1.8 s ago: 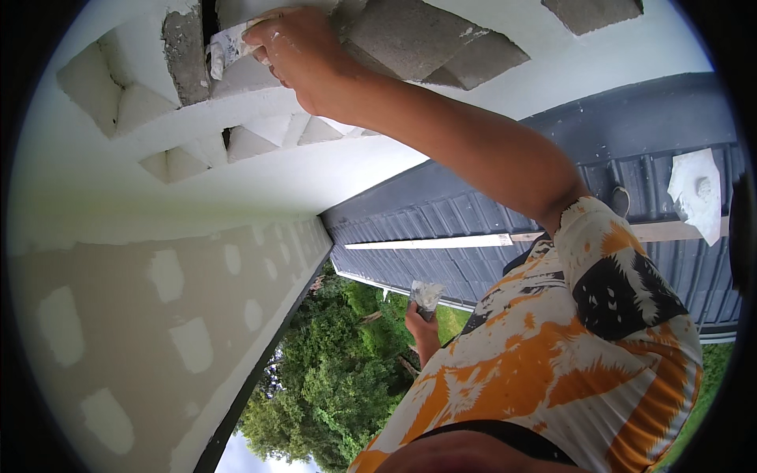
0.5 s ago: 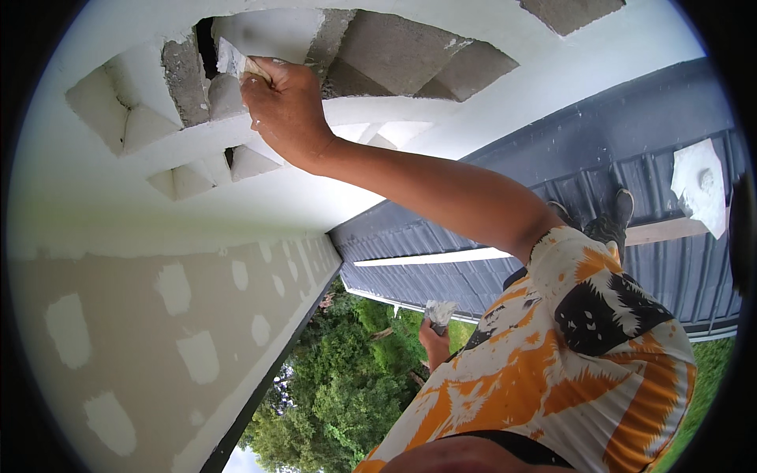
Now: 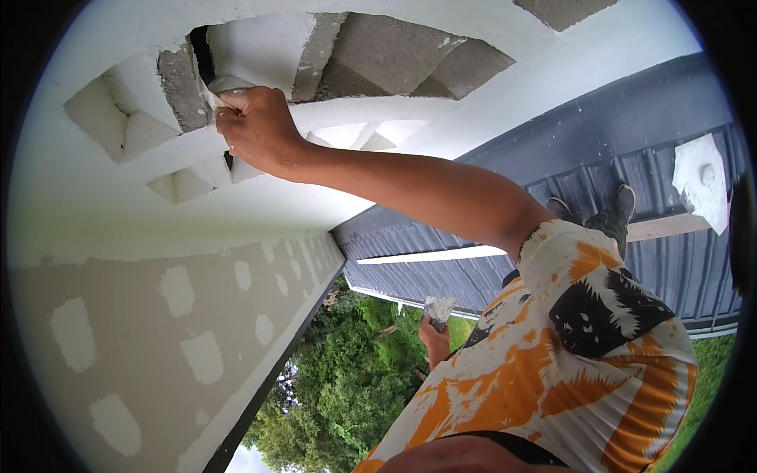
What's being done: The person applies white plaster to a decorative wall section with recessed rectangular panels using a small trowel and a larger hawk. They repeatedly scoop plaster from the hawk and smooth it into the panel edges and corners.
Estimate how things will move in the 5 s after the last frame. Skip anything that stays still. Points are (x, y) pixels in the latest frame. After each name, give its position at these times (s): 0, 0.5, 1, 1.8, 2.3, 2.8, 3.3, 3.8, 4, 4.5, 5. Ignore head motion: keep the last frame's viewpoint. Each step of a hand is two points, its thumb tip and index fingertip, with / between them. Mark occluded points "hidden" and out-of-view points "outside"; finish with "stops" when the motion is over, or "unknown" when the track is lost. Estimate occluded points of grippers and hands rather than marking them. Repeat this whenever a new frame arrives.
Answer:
small narrow putty knife: (220, 102) (231, 109) (213, 117) (218, 114) (218, 124) (233, 100) (230, 78) (224, 84) (207, 96) (204, 103) (209, 114)
right hand: (226, 117)/(235, 130) (246, 130)/(252, 143) (218, 134)/(224, 149) (233, 130)/(234, 143) (236, 140)/(238, 152) (244, 116)/(250, 134) (239, 103)/(224, 79) (232, 112)/(221, 87) (217, 114)/(207, 88) (221, 123)/(211, 93) (229, 129)/(215, 109)

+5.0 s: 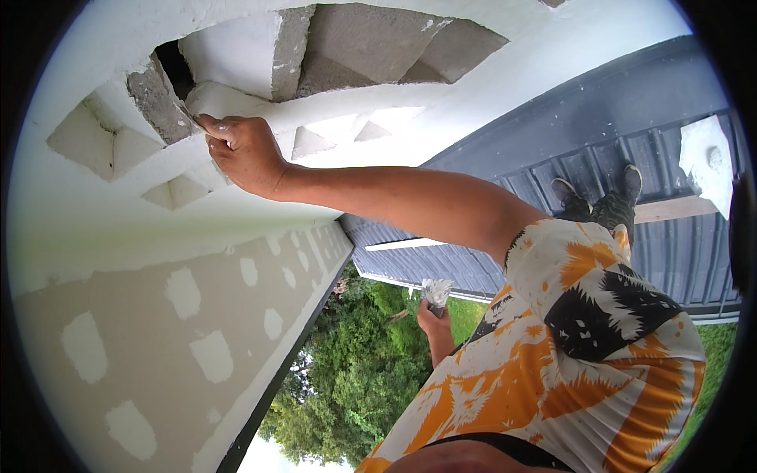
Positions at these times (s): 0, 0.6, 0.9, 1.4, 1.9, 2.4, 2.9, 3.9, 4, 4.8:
small narrow putty knife: (193, 121) (198, 104) (181, 101) (326, 199) (354, 184) (354, 202) (353, 177) (321, 193) (325, 191) (322, 220)
wide metal plaster scraper with black grip: (436, 294) (437, 293) (437, 289) (405, 239) (343, 196) (333, 189) (338, 188) (324, 205) (328, 199) (329, 226)
left hand: (423, 299)/(426, 293) (425, 297)/(428, 290) (423, 293)/(427, 285) (398, 240)/(399, 236) (323, 201)/(324, 188) (315, 191)/(313, 180) (322, 198)/(321, 184) (321, 213)/(319, 199) (318, 207)/(318, 194) (330, 238)/(331, 220)
right hand: (214, 134)/(198, 116) (210, 104)/(221, 110) (190, 107)/(208, 105) (340, 197)/(345, 199) (391, 190)/(354, 193) (379, 210)/(356, 207) (362, 183)/(351, 170) (331, 209)/(331, 193) (329, 205)/(330, 186) (327, 232)/(325, 218)

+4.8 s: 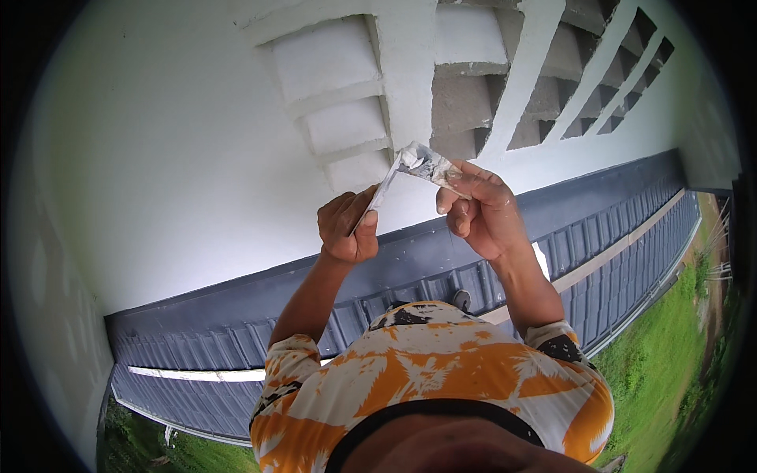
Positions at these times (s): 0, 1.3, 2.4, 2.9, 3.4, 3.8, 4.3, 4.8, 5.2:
small narrow putty knife: (431, 167) (507, 13) (482, 17) (473, 14) (488, 10) (515, 26) (511, 25) (514, 28) (523, 22)
right hand: (457, 173)/(437, 166) (487, 18)/(477, 17) (461, 29)/(454, 41) (464, 31)/(451, 36) (466, 21)/(456, 29) (498, 31)/(488, 38) (497, 33)/(490, 31) (495, 33)/(486, 34) (509, 27)/(505, 40)

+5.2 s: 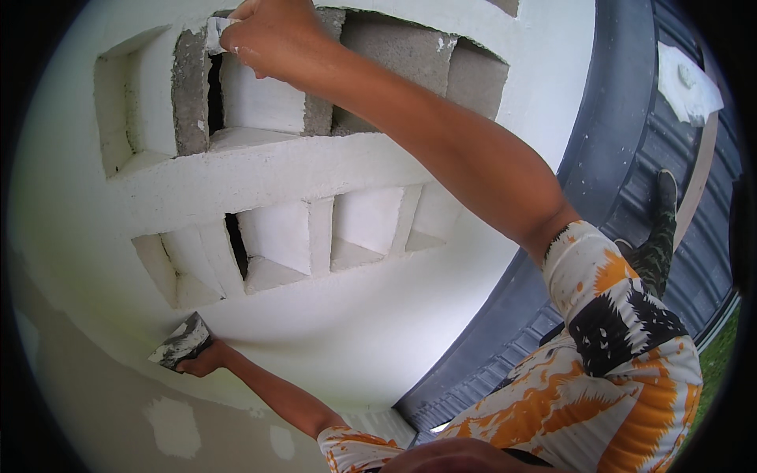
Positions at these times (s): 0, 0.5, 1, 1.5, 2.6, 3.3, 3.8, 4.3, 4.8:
small narrow putty knife: (220, 33) (219, 89) (211, 95) (209, 70) (214, 110) (266, 123) (328, 195) (289, 132) (234, 107)
wide metal plaster scraper with black grip: (182, 342) (183, 341) (182, 342) (181, 341) (183, 344) (197, 334) (333, 213) (515, 241) (597, 252)
left hand: (174, 365)/(171, 349) (174, 366)/(170, 349) (174, 367)/(168, 350) (172, 366)/(166, 350) (174, 366)/(167, 352) (187, 355)/(182, 340) (312, 233)/(315, 207) (496, 247)/(504, 231) (580, 258)/(588, 247)
right hand: (238, 44)/(255, 50) (242, 104)/(237, 103) (230, 121)/(234, 120) (222, 89)/(234, 100) (240, 129)/(246, 134) (271, 111)/(282, 118) (318, 181)/(328, 187) (295, 135)/(298, 137) (243, 105)/(245, 102)

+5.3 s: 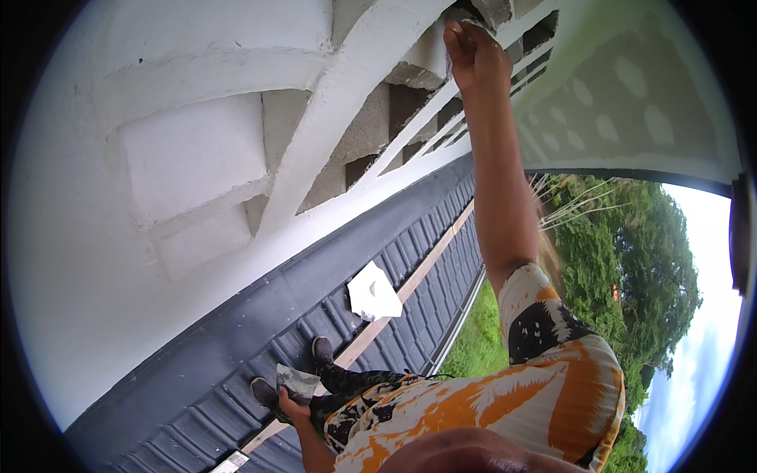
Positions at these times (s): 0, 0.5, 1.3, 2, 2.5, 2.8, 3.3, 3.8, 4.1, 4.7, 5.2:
small narrow putty knife: (471, 24) (463, 35) (467, 36) (475, 113) (444, 207) (463, 39) (462, 55) (490, 100) (480, 109) (499, 37) (500, 33)
wide metal plaster scraper with black grip: (297, 383) (293, 385) (295, 384) (304, 360) (325, 287) (343, 312) (348, 328) (356, 325) (336, 332) (309, 352) (305, 354)
left hand: (279, 386)/(285, 378) (277, 388)/(281, 380) (277, 388)/(282, 379) (283, 364)/(288, 352) (298, 284)/(307, 261) (313, 314)/(321, 293) (320, 333)/(325, 310) (327, 331)/(332, 309) (307, 340)/(311, 320) (285, 363)/(286, 346) (282, 366)/(279, 348)
right hand: (472, 29)/(462, 24) (447, 49)/(443, 50) (467, 50)/(461, 49) (482, 132)/(473, 126) (466, 225)/(457, 214) (465, 71)/(469, 60) (462, 98)/(461, 93) (495, 123)/(494, 107) (494, 137)/(491, 113) (505, 59)/(502, 44) (510, 58)/(507, 43)

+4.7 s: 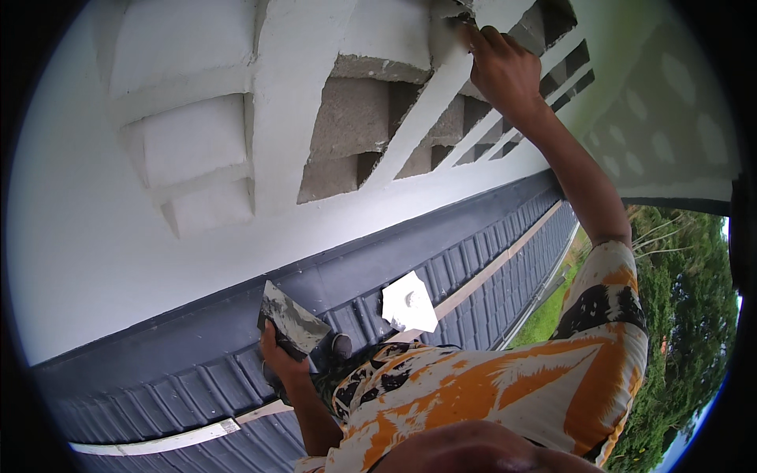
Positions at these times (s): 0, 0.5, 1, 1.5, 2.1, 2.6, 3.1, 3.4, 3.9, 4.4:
small narrow putty knife: (462, 24) (460, 18) (451, 28) (490, 60) (437, 173) (465, 196) (459, 191) (444, 187) (379, 214) (406, 210)
wide metal plaster scraper with black grip: (291, 322) (287, 323) (285, 317) (288, 301) (263, 285) (304, 170) (332, 130) (366, 127) (341, 153) (394, 194)
left hand: (265, 324)/(272, 311) (262, 326)/(266, 312) (260, 319)/(265, 303) (259, 301)/(268, 283) (229, 281)/(231, 251) (247, 134)/(253, 99) (289, 97)/(280, 70) (337, 112)/(332, 98) (322, 191)/(321, 201) (387, 234)/(381, 189)
right hand: (477, 45)/(465, 30) (479, 42)/(468, 27) (472, 54)/(459, 35) (498, 81)/(493, 64) (457, 185)/(433, 176) (481, 208)/(464, 196) (470, 203)/(460, 187) (458, 193)/(441, 184) (403, 220)/(385, 214) (429, 215)/(407, 203)

